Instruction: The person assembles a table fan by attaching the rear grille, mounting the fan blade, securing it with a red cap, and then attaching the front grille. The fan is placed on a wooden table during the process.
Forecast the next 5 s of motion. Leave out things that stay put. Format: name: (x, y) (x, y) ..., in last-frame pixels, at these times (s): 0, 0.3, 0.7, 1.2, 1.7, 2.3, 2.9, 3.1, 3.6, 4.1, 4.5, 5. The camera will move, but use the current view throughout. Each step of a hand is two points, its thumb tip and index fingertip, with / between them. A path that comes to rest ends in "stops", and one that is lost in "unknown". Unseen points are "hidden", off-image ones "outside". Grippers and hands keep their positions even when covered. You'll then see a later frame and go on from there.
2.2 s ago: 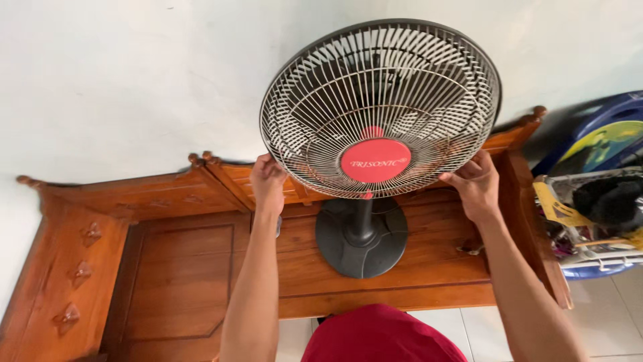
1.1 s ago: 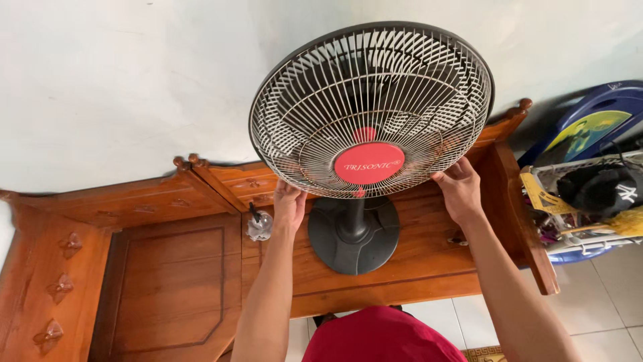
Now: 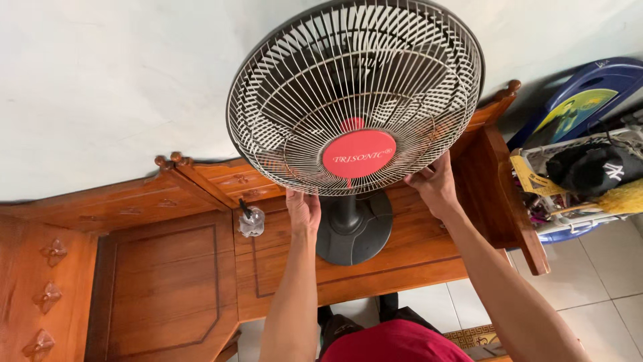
black table fan with wire grille and red badge: (357, 121) (356, 121) (358, 124) (362, 122) (358, 122) (354, 122) (345, 129) (336, 132) (344, 123) (347, 132) (350, 144) (351, 144)
left hand: (301, 181)/(295, 173) (300, 183)/(294, 175) (299, 178)/(294, 171) (266, 173)/(241, 149) (269, 150)/(250, 128) (265, 161)/(248, 142) (276, 177)/(276, 178) (327, 195)/(368, 198) (355, 181)/(372, 178) (273, 174)/(235, 159) (264, 130)/(214, 89) (266, 123)/(230, 88)
right hand: (409, 178)/(429, 138) (408, 180)/(429, 139) (391, 186)/(406, 156) (395, 186)/(402, 163) (402, 178)/(408, 161) (383, 184)/(390, 169) (397, 182)/(394, 176) (395, 180)/(393, 173) (397, 179)/(398, 165) (418, 170)/(440, 131) (449, 157)/(469, 113) (379, 105)/(397, 42)

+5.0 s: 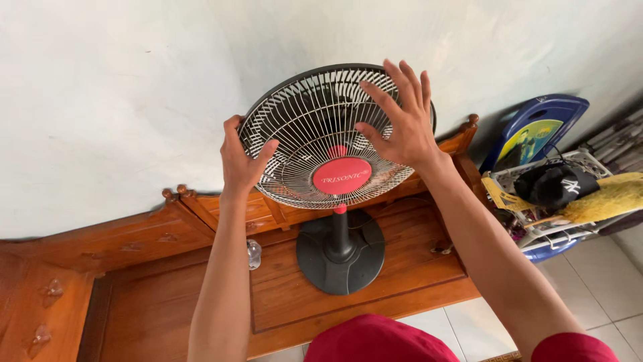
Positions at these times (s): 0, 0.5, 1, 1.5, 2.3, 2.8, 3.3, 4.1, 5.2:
left hand: (275, 140)/(246, 118) (287, 144)/(263, 115) (287, 147)/(256, 117) (278, 128)/(253, 98) (275, 138)/(253, 115) (271, 140)/(249, 116) (296, 136)/(271, 94) (346, 128)/(344, 88) (260, 150)/(259, 115)
right hand: (359, 125)/(367, 81) (392, 121)/(406, 85) (416, 116)/(432, 85) (409, 114)/(429, 93) (421, 139)/(419, 118) (358, 123)/(361, 83) (342, 126)/(339, 100) (368, 128)/(369, 109) (377, 146)/(376, 114)

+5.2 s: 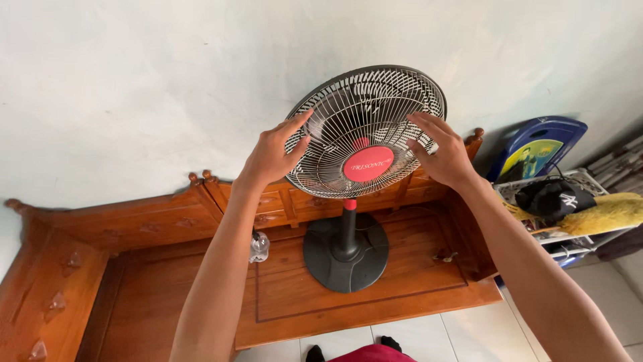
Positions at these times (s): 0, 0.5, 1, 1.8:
left hand: (311, 139)/(311, 110) (310, 147)/(310, 127) (300, 152)/(298, 154) (303, 160)/(300, 161)
right hand: (408, 143)/(409, 115) (421, 140)/(418, 124) (450, 138)/(428, 133) (455, 138)/(435, 132)

